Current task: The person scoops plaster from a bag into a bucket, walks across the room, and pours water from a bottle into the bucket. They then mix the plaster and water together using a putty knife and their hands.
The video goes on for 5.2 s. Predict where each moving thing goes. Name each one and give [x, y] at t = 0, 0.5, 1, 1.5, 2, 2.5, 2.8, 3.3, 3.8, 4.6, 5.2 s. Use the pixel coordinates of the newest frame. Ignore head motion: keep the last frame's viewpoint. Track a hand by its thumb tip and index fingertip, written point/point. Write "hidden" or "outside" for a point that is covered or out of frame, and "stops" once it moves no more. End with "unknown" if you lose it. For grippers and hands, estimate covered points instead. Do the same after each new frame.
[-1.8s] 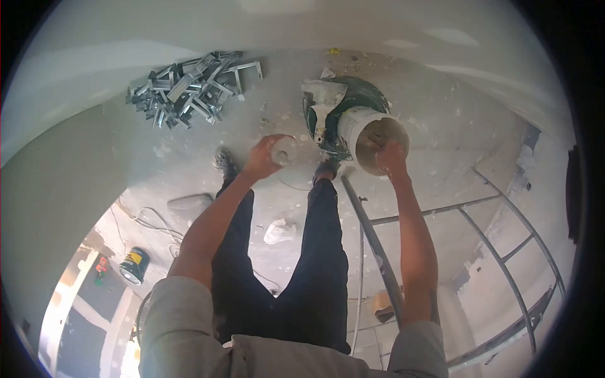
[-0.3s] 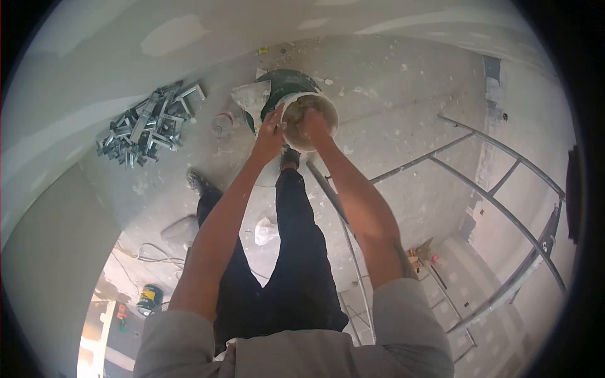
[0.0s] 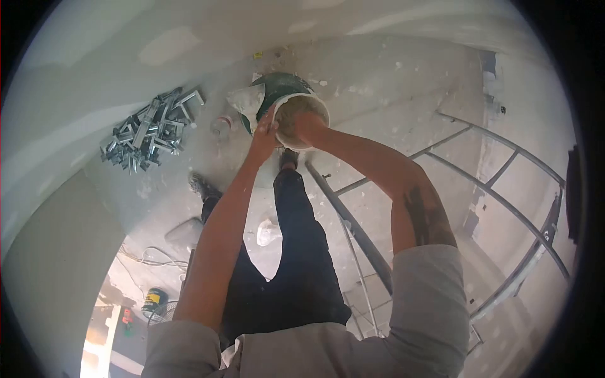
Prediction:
narrow putty knife with red handle: [295, 116] [297, 107] hidden hidden hidden [301, 109] [303, 117] hidden hidden hidden [311, 117]
left hand: [277, 122]/[276, 103] [276, 121]/[273, 109] [273, 119]/[268, 109] [274, 120]/[270, 109] [272, 118]/[270, 118] [273, 120]/[275, 119] [275, 118]/[271, 112] [280, 119]/[279, 100] [278, 118]/[280, 100] [282, 122]/[277, 107] [284, 123]/[280, 109]
right hand: [299, 129]/[300, 128] [299, 115]/[304, 114] [307, 115]/[305, 111] [301, 115]/[302, 111] [301, 111]/[300, 104] [294, 128]/[297, 125] [295, 134]/[296, 130] [300, 118]/[304, 116] [293, 123]/[293, 120] [297, 129]/[301, 124] [313, 125]/[311, 120]

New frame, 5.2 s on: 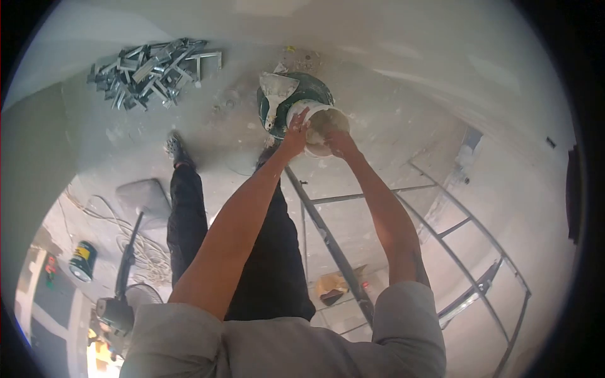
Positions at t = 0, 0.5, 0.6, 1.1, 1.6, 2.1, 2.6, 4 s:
narrow putty knife with red handle: [327, 129] [332, 119] [331, 123] [325, 134] [328, 136] [326, 147] [331, 146] [341, 156]
wide plaster-covered scraper: [277, 91] [277, 91] [277, 91] [277, 91] [277, 91] [264, 104] [331, 170] [318, 139]
left hand: [308, 125]/[310, 112] [311, 132]/[312, 114] [309, 124]/[306, 107] [311, 126]/[311, 112] [273, 122]/[264, 110] [257, 134]/[257, 130] [296, 191]/[311, 170] [302, 146]/[298, 130]
right hand: [327, 138]/[325, 132] [344, 126]/[341, 120] [341, 130]/[338, 124] [334, 142]/[328, 135] [339, 137]/[334, 140] [338, 157]/[329, 157] [335, 158]/[330, 156] [345, 163]/[342, 165]

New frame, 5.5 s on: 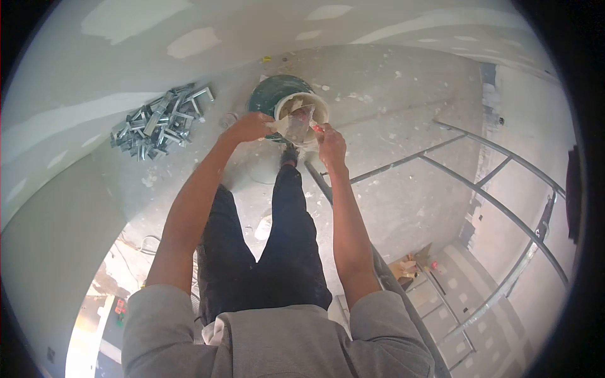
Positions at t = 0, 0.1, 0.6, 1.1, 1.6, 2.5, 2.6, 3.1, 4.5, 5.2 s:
narrow putty knife with red handle: [315, 126] [315, 128] [324, 139] [320, 129] [310, 130] [321, 134] [320, 135] [322, 142] [321, 132] [320, 132]
left hand: [275, 129]/[272, 120] [273, 127]/[272, 120] [270, 124]/[272, 121] [266, 121]/[262, 120] [282, 127]/[274, 125] [280, 125]/[274, 116] [276, 119]/[272, 109] [275, 123]/[275, 122] [269, 117]/[267, 109] [273, 120]/[270, 116]
right hand: [318, 129]/[320, 125] [320, 132]/[322, 126] [334, 152]/[336, 145] [331, 143]/[333, 139] [317, 141]/[318, 141] [329, 141]/[326, 132] [330, 145]/[328, 136] [333, 155]/[333, 147] [332, 143]/[334, 137] [330, 138]/[329, 131]

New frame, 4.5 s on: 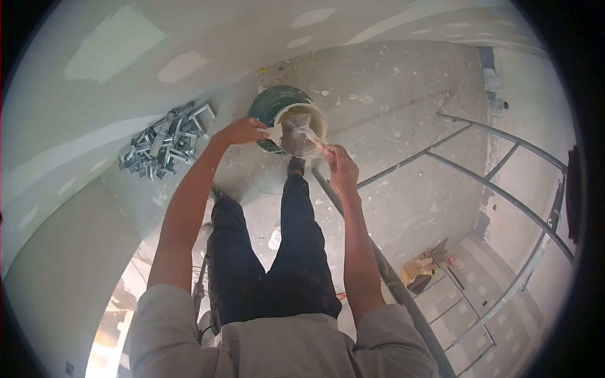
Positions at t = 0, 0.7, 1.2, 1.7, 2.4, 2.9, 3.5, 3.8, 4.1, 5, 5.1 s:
right hand: [330, 153]/[332, 147] [328, 148]/[326, 141] [336, 150]/[338, 145] [326, 150]/[329, 148] [335, 155]/[338, 156] [322, 144]/[324, 142] [335, 151]/[338, 148] [323, 141]/[327, 143] [332, 157]/[336, 156] [341, 156]/[339, 148] [343, 158]/[342, 150]

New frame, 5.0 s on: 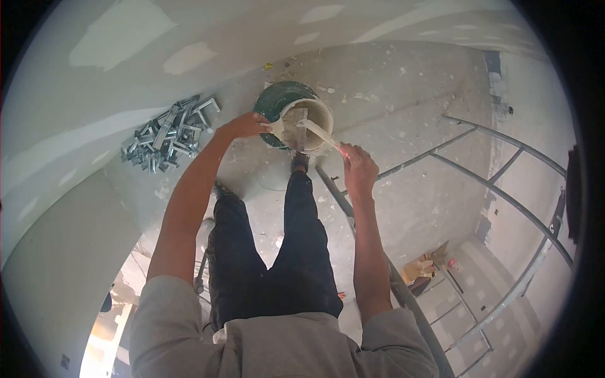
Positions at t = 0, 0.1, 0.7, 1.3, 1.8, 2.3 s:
narrow putty knife with red handle: [327, 138] [331, 139] [326, 136] [356, 155] [321, 142] [319, 131]
wide plaster-covered scraper: [287, 128] [288, 127] [295, 127] [296, 132] [292, 132] [274, 144]
left hand: [272, 128]/[267, 123] [271, 128]/[267, 123] [276, 130]/[272, 121] [272, 146]/[283, 126] [265, 153]/[281, 129] [249, 165]/[260, 143]
right hand: [347, 152]/[345, 144] [349, 154]/[348, 146] [339, 146]/[341, 140] [371, 176]/[374, 166] [339, 160]/[342, 154] [332, 140]/[335, 139]

